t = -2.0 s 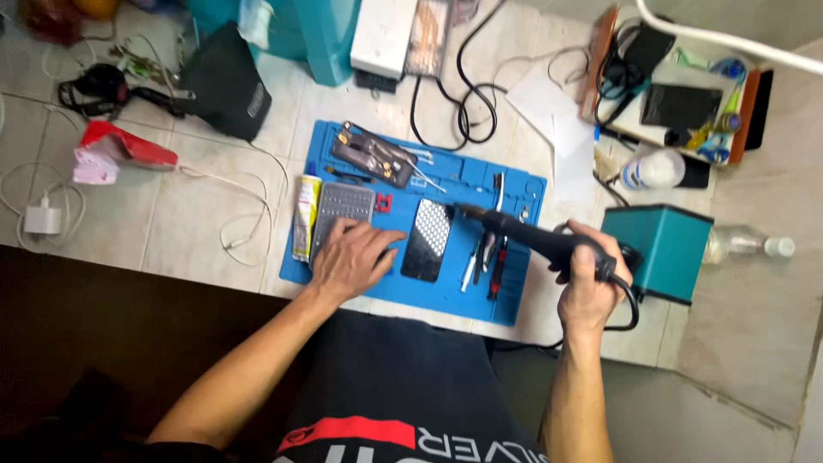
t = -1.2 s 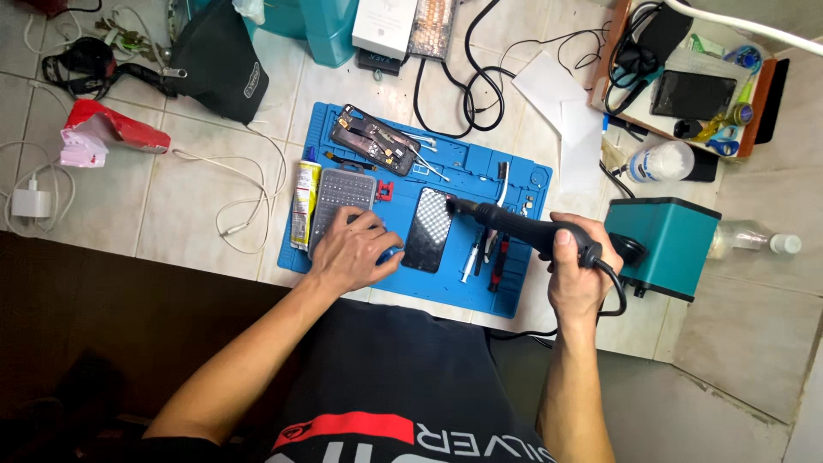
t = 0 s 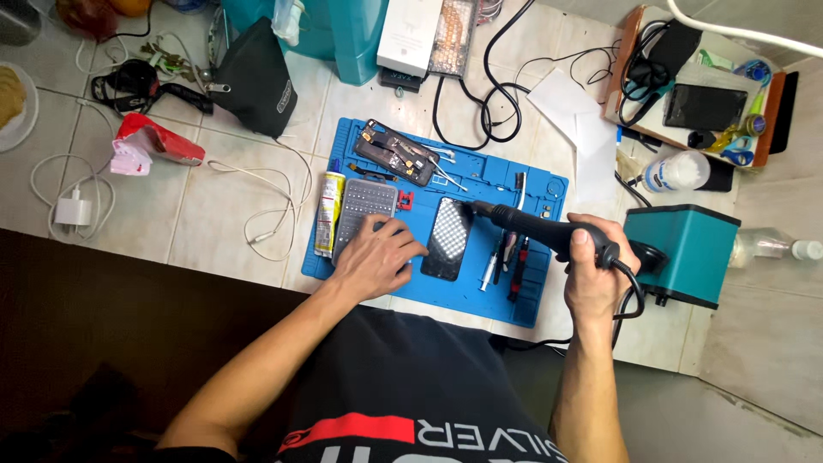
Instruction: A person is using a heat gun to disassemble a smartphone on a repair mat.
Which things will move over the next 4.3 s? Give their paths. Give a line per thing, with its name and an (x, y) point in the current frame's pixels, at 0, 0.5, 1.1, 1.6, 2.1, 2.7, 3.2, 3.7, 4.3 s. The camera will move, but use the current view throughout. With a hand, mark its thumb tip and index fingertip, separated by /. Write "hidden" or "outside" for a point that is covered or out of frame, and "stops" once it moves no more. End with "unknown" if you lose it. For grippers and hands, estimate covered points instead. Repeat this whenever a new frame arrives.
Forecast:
right hand: (578, 227)/(573, 215) (581, 228)/(576, 217) (570, 224)/(569, 212) (577, 224)/(574, 214) (583, 226)/(580, 216) (587, 228)/(583, 217) (587, 232)/(581, 224) (587, 233)/(582, 223) (589, 241)/(581, 233)

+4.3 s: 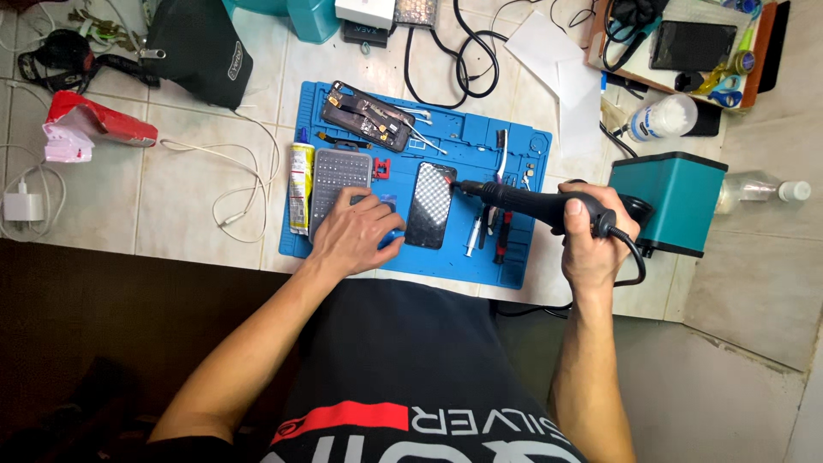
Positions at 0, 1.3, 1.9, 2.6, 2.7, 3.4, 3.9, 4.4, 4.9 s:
black heat gun wand: (534, 203) (536, 218) (533, 225) (531, 236) (530, 237) (531, 241) (526, 246) (523, 251) (518, 251)
left hand: (402, 236)/(396, 229) (399, 222)/(393, 218) stops
right hand: (570, 199)/(562, 191) (571, 209)/(560, 198) (565, 217)/(557, 206) (560, 228)/(552, 217) (560, 228)/(550, 216) (559, 233)/(551, 220) (552, 234)/(545, 223) (544, 238)/(537, 226) (538, 238)/(531, 226)

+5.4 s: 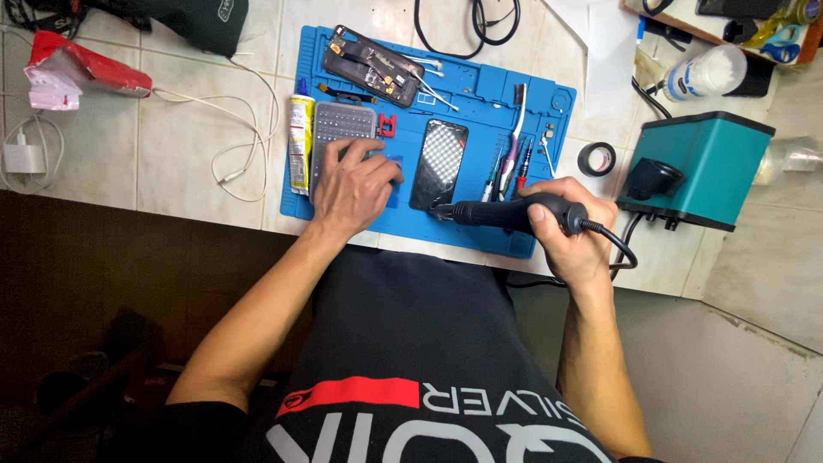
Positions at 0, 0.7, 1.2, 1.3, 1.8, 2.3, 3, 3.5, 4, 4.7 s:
black heat gun wand: (508, 213) (491, 207) (486, 205) (486, 203) (489, 190) (493, 176) (498, 159) (502, 146) (504, 134) (503, 137)
right hand: (528, 201)/(523, 187) (508, 193)/(504, 179) (503, 190)/(499, 177) (505, 189)/(501, 177) (514, 175)/(508, 163) (520, 163)/(516, 149) (524, 145)/(522, 133) (533, 132)/(530, 121) (535, 120)/(533, 108) (534, 124)/(534, 113)

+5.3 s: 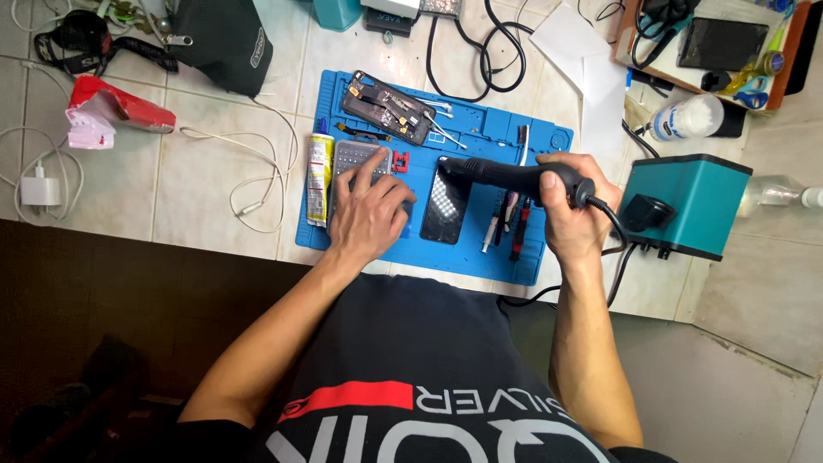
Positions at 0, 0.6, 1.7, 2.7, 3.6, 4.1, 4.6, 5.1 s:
black heat gun wand: (516, 177) (519, 182) (516, 195) (513, 209) (510, 218) (507, 226) (502, 235) (511, 239)
right hand: (545, 170)/(543, 158) (550, 172)/(547, 160) (543, 185)/(539, 173) (540, 199)/(534, 187) (535, 208)/(530, 196) (528, 216)/(524, 202) (520, 222)/(514, 210) (531, 226)/(524, 212)

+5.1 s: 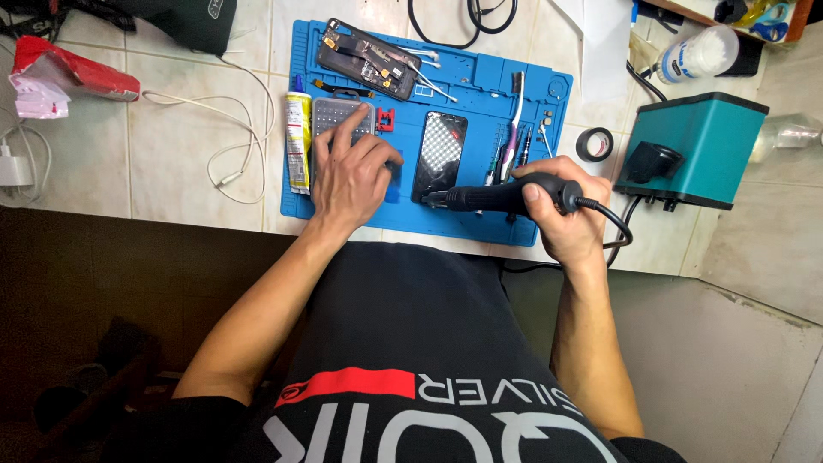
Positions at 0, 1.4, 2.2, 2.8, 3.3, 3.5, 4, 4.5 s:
black heat gun wand: (502, 197) (546, 195) (557, 167) (556, 147) (548, 136) (540, 131) (531, 131) (532, 133)
right hand: (522, 181)/(515, 167) (572, 176)/(564, 165) (590, 151)/(583, 139) (590, 133)/(585, 120) (581, 124)/(577, 111) (572, 120)/(570, 107) (561, 116)/(556, 103) (563, 120)/(559, 107)

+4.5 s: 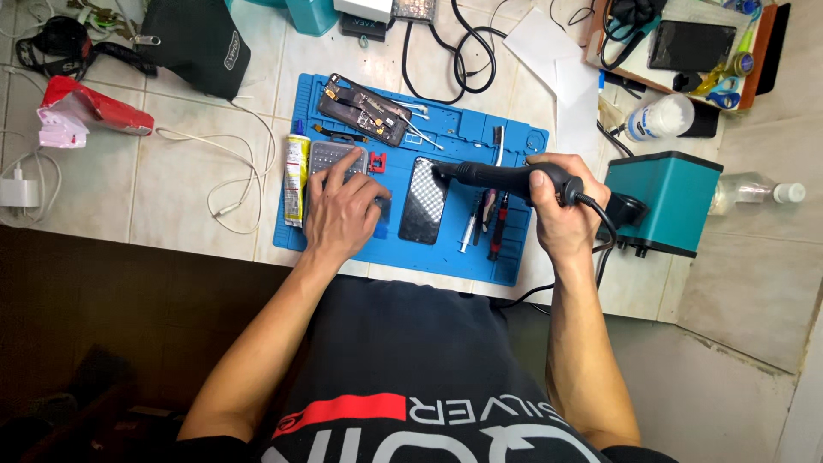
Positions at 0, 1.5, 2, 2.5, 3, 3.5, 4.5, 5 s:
black heat gun wand: (508, 179) (523, 184) (527, 185) (527, 185) (530, 188) (529, 189) (523, 178) (520, 184)
right hand: (535, 168)/(532, 157) (550, 177)/(550, 166) (556, 177)/(554, 166) (557, 177)/(553, 167) (563, 180)/(558, 171) (557, 183)/(555, 172) (547, 169)/(545, 159) (544, 173)/(542, 162)

